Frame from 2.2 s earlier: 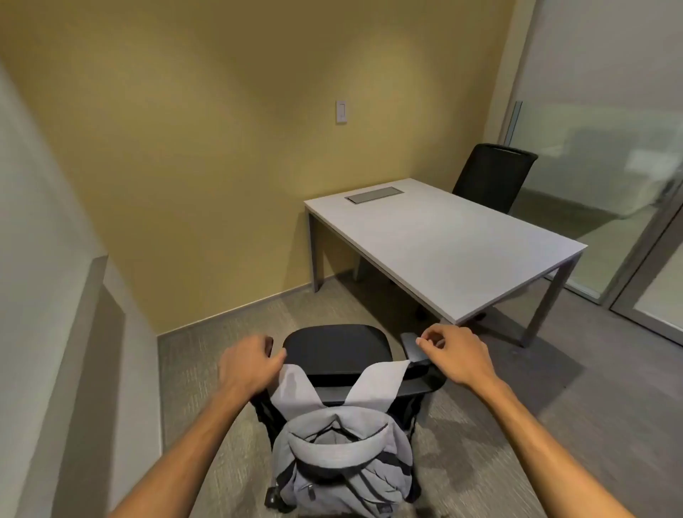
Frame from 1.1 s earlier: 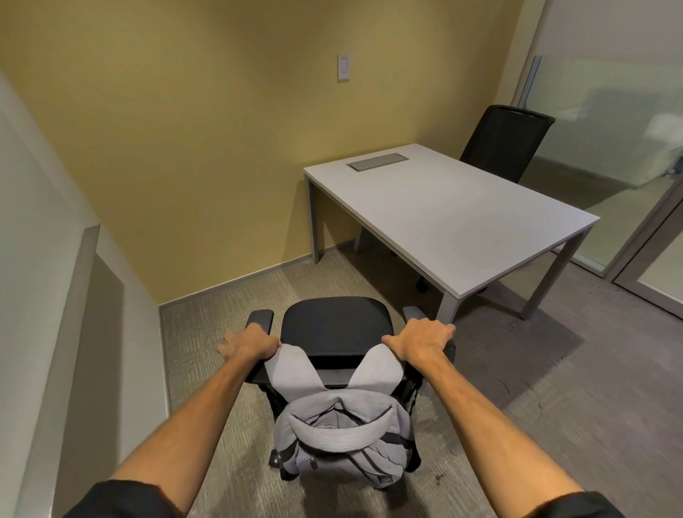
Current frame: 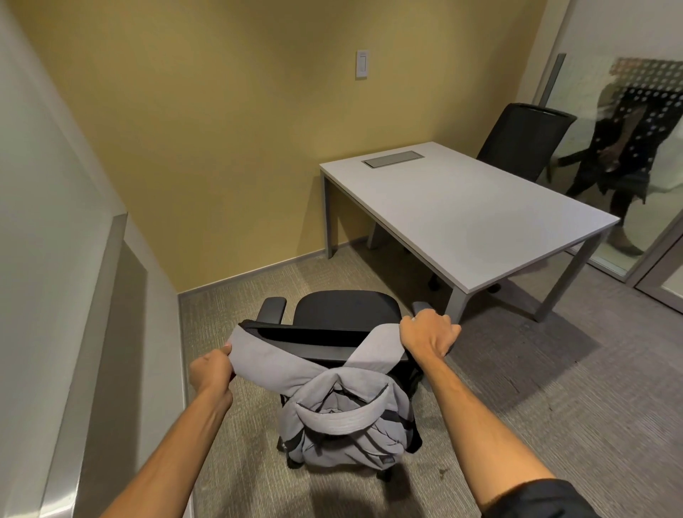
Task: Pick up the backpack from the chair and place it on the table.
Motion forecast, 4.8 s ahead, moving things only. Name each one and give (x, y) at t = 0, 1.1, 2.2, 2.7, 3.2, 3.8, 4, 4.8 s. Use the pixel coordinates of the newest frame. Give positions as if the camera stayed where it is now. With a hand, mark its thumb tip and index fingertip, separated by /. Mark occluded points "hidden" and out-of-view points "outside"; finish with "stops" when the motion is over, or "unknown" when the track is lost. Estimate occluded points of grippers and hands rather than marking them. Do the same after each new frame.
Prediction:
gray backpack: (345, 414) (388, 448) (455, 373) (481, 348) (461, 276) (397, 156) (369, 172) (340, 151)
left hand: (230, 350)/(229, 356) (278, 368)/(278, 374) (366, 414)/(368, 279) (397, 280)/(403, 260) (400, 102)/(402, 95) outside (308, 190)/(313, 166) (295, 125)/(296, 131)
right hand: (412, 319)/(412, 333) (470, 340)/(467, 342) (542, 77)/(557, 94) (562, 67)/(578, 68) (634, 85)/(557, 145) (506, 87)/(516, 69) (460, 97)/(467, 75) (376, 171)/(400, 147)

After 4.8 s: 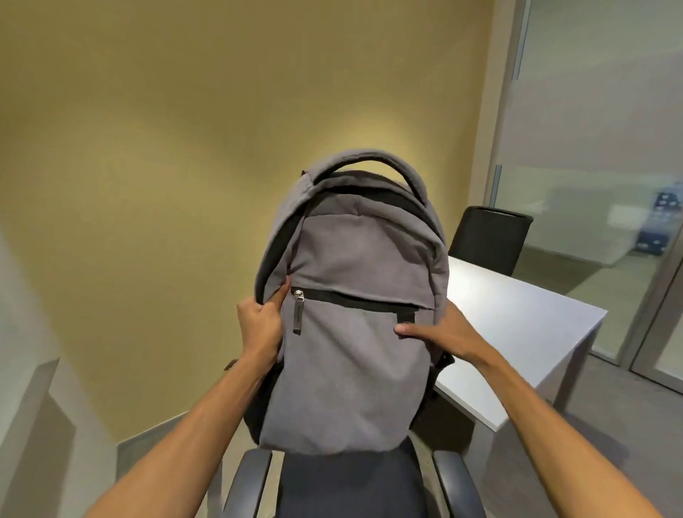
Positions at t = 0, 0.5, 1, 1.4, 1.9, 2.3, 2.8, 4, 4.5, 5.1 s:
gray backpack: (352, 315) (311, 307) (303, 285) (305, 276) (312, 260) (319, 264) (332, 253) (344, 263) (346, 260) (340, 250)
left hand: (288, 279)/(289, 287) (234, 279)/(238, 279) (237, 275)/(233, 274) (243, 259)/(238, 256) (248, 235)/(247, 237) (259, 234)/(261, 237) (281, 223)/(282, 228) (314, 242)/(307, 250) (319, 242)/(315, 249) (311, 233)/(302, 228)
right hand: (394, 329)/(411, 289) (313, 292)/(335, 282) (290, 264)/(306, 255) (288, 252)/(305, 243) (288, 234)/(304, 229) (300, 241)/(314, 242) (320, 220)/(329, 226) (341, 230)/(350, 231) (343, 227)/(353, 230) (338, 226)/(344, 225)

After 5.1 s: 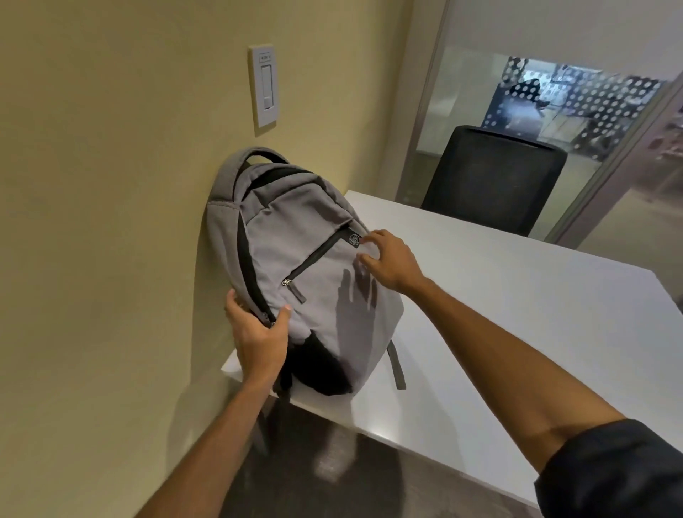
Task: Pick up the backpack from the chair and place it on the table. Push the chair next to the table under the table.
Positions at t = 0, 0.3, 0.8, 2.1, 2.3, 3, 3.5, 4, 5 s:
gray backpack: (307, 272) (338, 306) stops
left hand: (290, 307)/(240, 289) (377, 415)/(359, 385) outside unknown
right hand: (358, 253)/(362, 242) (480, 365)/(478, 347) outside unknown

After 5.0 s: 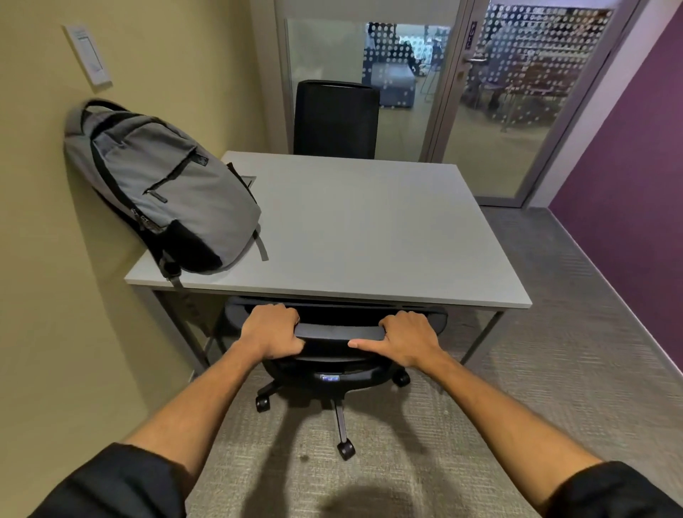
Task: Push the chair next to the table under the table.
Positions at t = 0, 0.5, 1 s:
black office chair with armrests: (333, 344) (314, 313) (317, 301)
left hand: (297, 339)/(288, 338) (284, 302)/(284, 299) (287, 290)/(287, 287)
right hand: (350, 343)/(392, 345) (335, 307)/(374, 309) (337, 292)/(375, 295)

